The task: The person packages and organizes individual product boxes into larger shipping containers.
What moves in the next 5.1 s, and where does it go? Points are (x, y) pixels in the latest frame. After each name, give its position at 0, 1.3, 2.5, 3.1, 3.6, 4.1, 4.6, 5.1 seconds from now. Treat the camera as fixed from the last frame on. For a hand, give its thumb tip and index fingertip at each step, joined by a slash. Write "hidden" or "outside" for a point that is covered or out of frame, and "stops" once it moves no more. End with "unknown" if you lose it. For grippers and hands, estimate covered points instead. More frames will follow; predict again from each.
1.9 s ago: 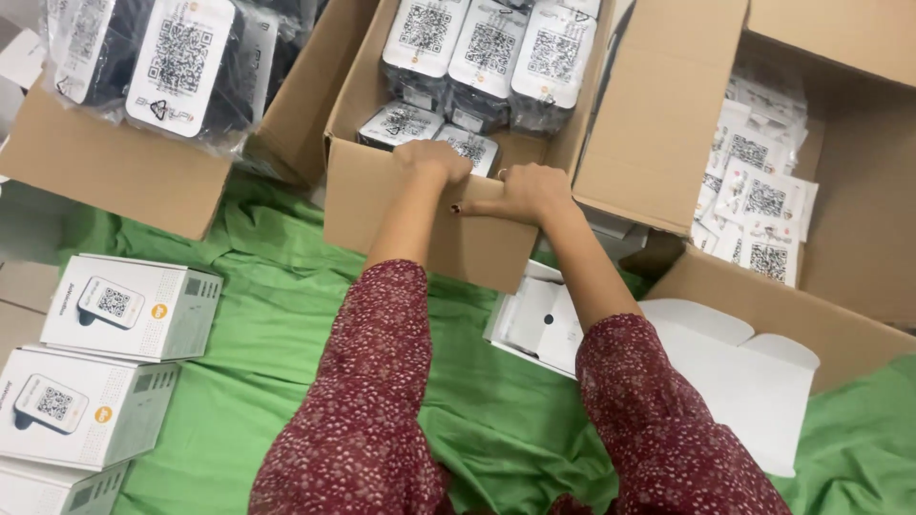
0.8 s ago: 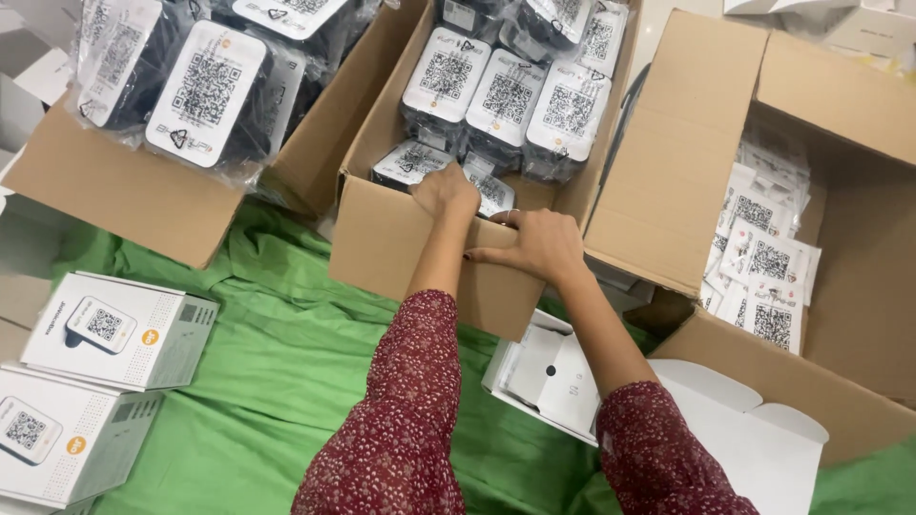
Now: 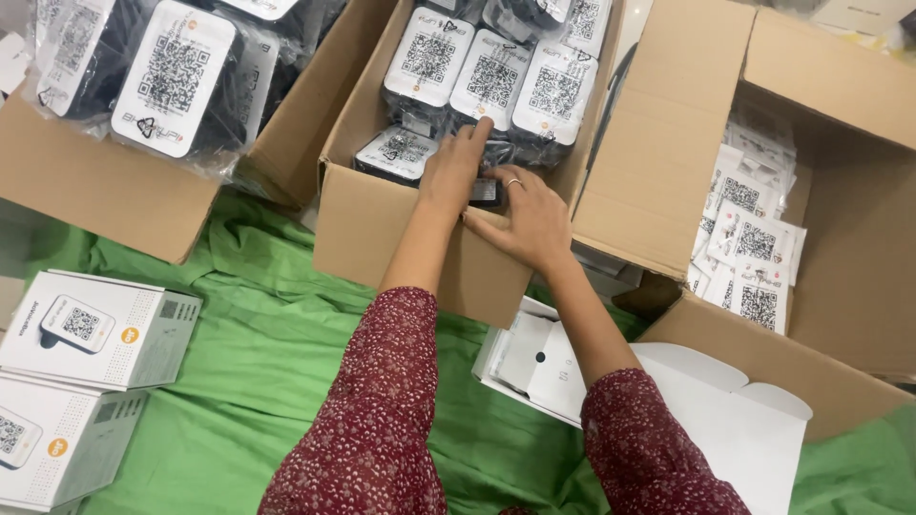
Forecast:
plastic-wrapped QR code device: (487, 164) (494, 140) (605, 362) (577, 362) (573, 364) (574, 378) stops
white product box with hinged lid: (544, 363) (544, 363) (544, 363) (544, 363) (544, 363) (558, 355) stops
left hand: (472, 158)/(482, 134) (476, 181)/(491, 97) (585, 363)/(540, 325) (552, 329)/(549, 326) (552, 342)/(529, 348) (556, 355)/(510, 350) (546, 397)/(561, 323) (548, 407)/(552, 321)
right hand: (467, 216)/(493, 170) (549, 173)/(546, 148) (628, 370)/(611, 363) (627, 365)/(609, 367) (605, 380)/(619, 367) (607, 413)/(633, 384) (565, 407)/(574, 346) (581, 430)/(574, 345)

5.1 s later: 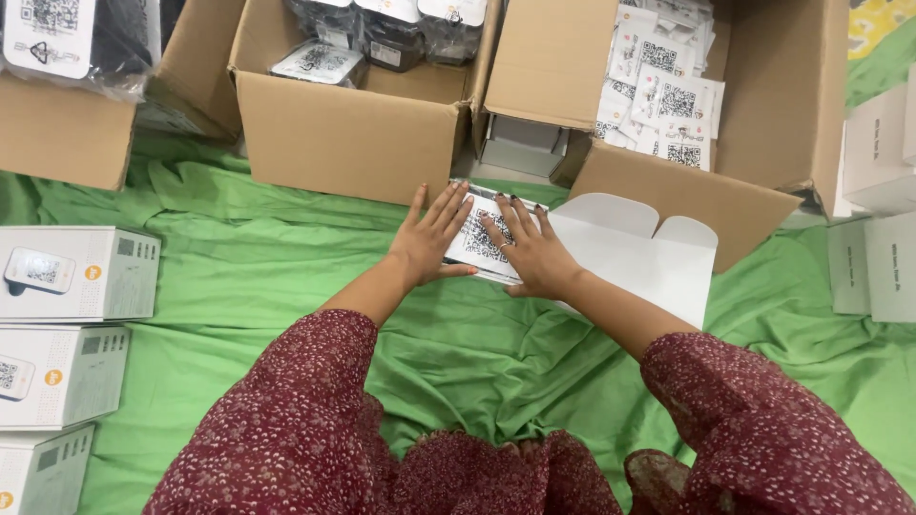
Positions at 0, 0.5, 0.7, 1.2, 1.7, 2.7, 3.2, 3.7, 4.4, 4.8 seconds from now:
white product box with hinged lid: (508, 250) (507, 244) (506, 242) (507, 240) stops
left hand: (475, 275)/(466, 197) (482, 270)/(464, 207) (476, 264)/(467, 204) (455, 274)/(469, 193) (451, 275)/(477, 192) (454, 271)/(495, 194) (455, 269)/(484, 198) (462, 269)/(475, 205) (506, 265)/(503, 210) (503, 269)/(497, 215)
right hand: (507, 291)/(487, 213) (522, 293)/(484, 222) (516, 298)/(485, 224) (508, 272)/(517, 203) (510, 277)/(514, 201) (511, 275)/(510, 196) (518, 275)/(511, 197) (525, 276)/(512, 198) (520, 274)/(518, 204) (529, 274)/(518, 204)

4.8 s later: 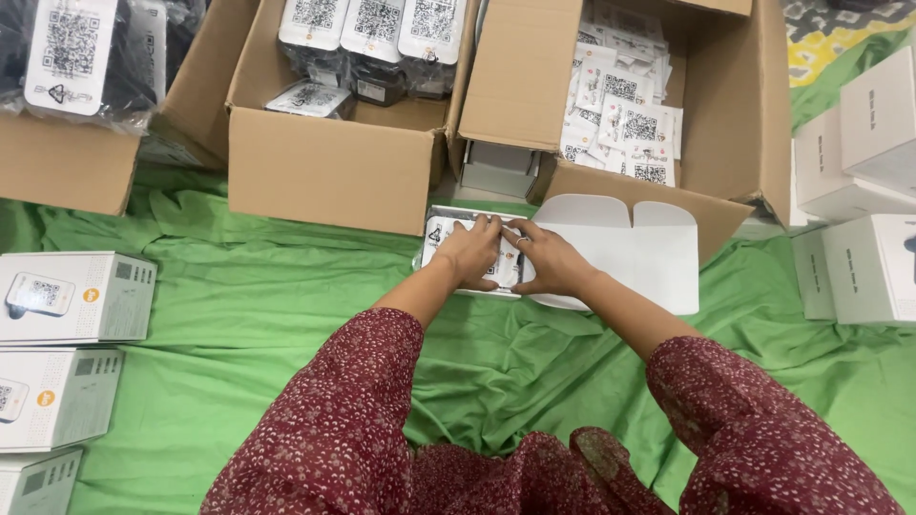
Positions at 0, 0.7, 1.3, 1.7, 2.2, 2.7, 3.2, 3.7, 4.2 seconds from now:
white product box with hinged lid: (491, 257) (490, 256) (498, 259) (532, 264) stops
white QR code card packet: (640, 127) (640, 127) (640, 127) (640, 127) (640, 127) (640, 127) (640, 127) (637, 116) (625, 86)
left hand: (492, 288)/(485, 238) (492, 291)/(487, 243) (501, 283)/(500, 227) (604, 190)/(600, 148) (600, 161)/(583, 145) (585, 189)/(547, 156) (583, 187)/(571, 152) (593, 138)/(598, 132) (574, 104)/(559, 76)
right hand: (516, 292)/(503, 226) (510, 289)/(505, 229) (512, 280)/(514, 225) (604, 162)/(622, 123) (625, 155)/(649, 144) (610, 191)/(622, 186) (595, 196)/(609, 195) (599, 191)/(618, 188) (641, 116)/(632, 122)

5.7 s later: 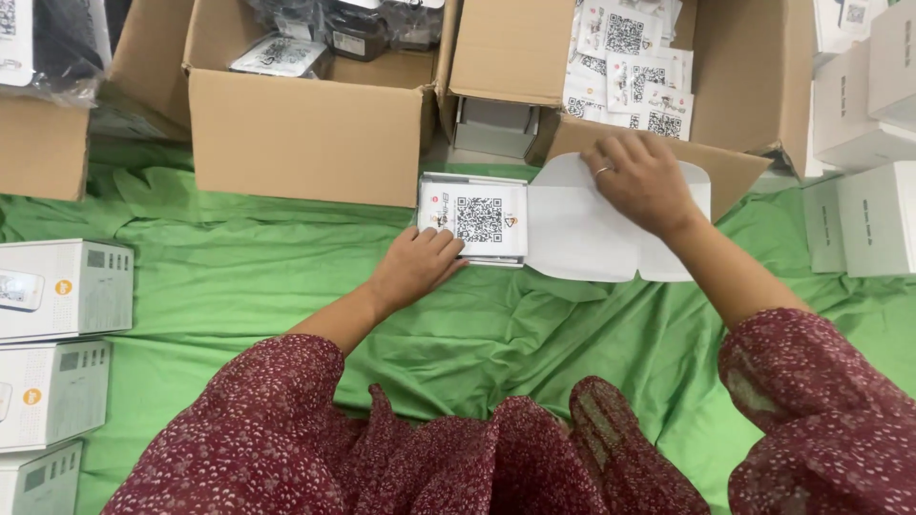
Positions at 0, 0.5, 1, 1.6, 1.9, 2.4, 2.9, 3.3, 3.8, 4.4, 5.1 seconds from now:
white product box with hinged lid: (515, 223) (512, 253) (494, 219) (477, 210) (469, 210) (460, 212) (463, 211) (464, 220) (473, 231) (466, 238) (486, 206)
white QR code card packet: (474, 219) (473, 230) (453, 218) hidden hidden hidden hidden hidden hidden hidden hidden
left hand: (466, 261)/(452, 250) (495, 313)/(494, 268) (464, 273)/(458, 252) (446, 261)/(447, 243) (444, 265)/(443, 242) (451, 270)/(428, 238) (421, 216)/(402, 204) (411, 205)/(411, 200) (432, 217)/(429, 201) (435, 214)/(428, 212) (454, 179)/(436, 173)
right hand: (597, 169)/(595, 154) (650, 217)/(666, 205) (561, 161)/(550, 190) (540, 180)/(544, 213) (531, 187)/(541, 212) (521, 202)/(521, 200) (520, 231)/(527, 231) (515, 249)/(520, 260) (498, 239)/(531, 175) (494, 236)/(502, 181) (524, 180)/(511, 181)

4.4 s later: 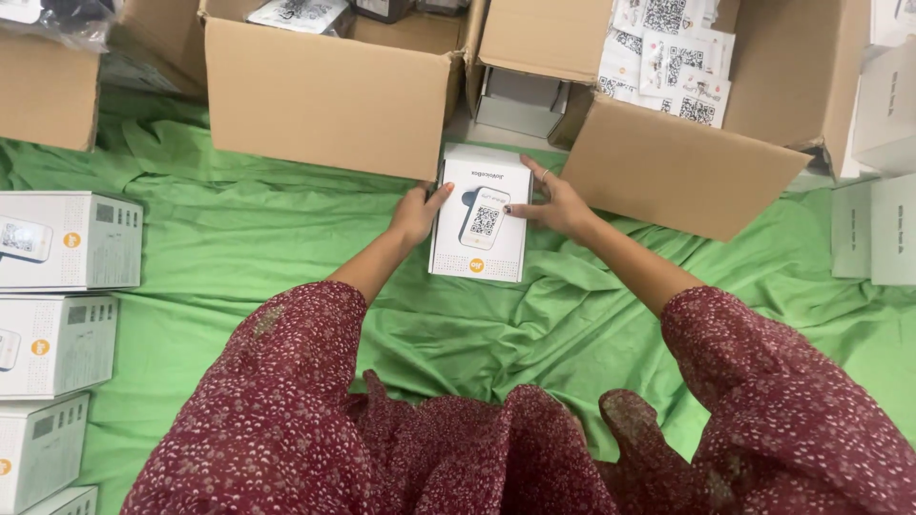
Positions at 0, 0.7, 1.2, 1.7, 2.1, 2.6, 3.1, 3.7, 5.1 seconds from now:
white product box with hinged lid: (481, 213) (507, 180) (519, 195) (505, 208) (503, 205) (501, 201) (497, 197) (494, 205) (468, 218)
left hand: (451, 186)/(443, 183) (475, 149)/(456, 143) (480, 205)/(454, 144) (466, 233)/(452, 160) (458, 209)/(446, 151) (455, 183)/(452, 148) (459, 163)/(453, 147) (457, 169)/(452, 148) (429, 216)/(409, 211)
right hand: (510, 212)/(522, 157) (548, 155)/(532, 157) (527, 233)/(560, 168) (508, 256)/(546, 186) (530, 230)/(552, 179) (532, 213)/(549, 172) (535, 197)/(537, 176) (539, 191)/(547, 158) (523, 242)/(516, 230)

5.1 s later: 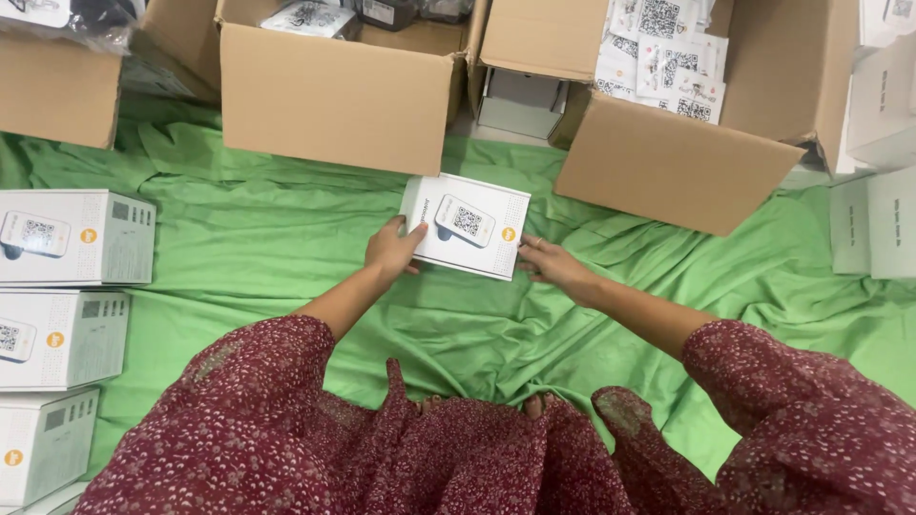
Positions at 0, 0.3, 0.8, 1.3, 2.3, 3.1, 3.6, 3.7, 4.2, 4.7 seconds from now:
white product box with hinged lid: (465, 225) (480, 219) (500, 198) (504, 189) (43, 263) outside outside outside outside hidden
left hand: (427, 224)/(407, 218) (458, 233)/(434, 228) (477, 218)/(439, 188) (464, 204)/(439, 176) outside (53, 267)/outside (153, 18)/outside outside outside (720, 17)/(668, 3)
right hand: (520, 248)/(514, 235) (519, 238)/(519, 214) (537, 201)/(534, 210) (564, 212)/(551, 214) (124, 302)/(195, 207) (121, 291)/(106, 235) (227, 56)/(227, 11) outside outside (806, 4)/outside

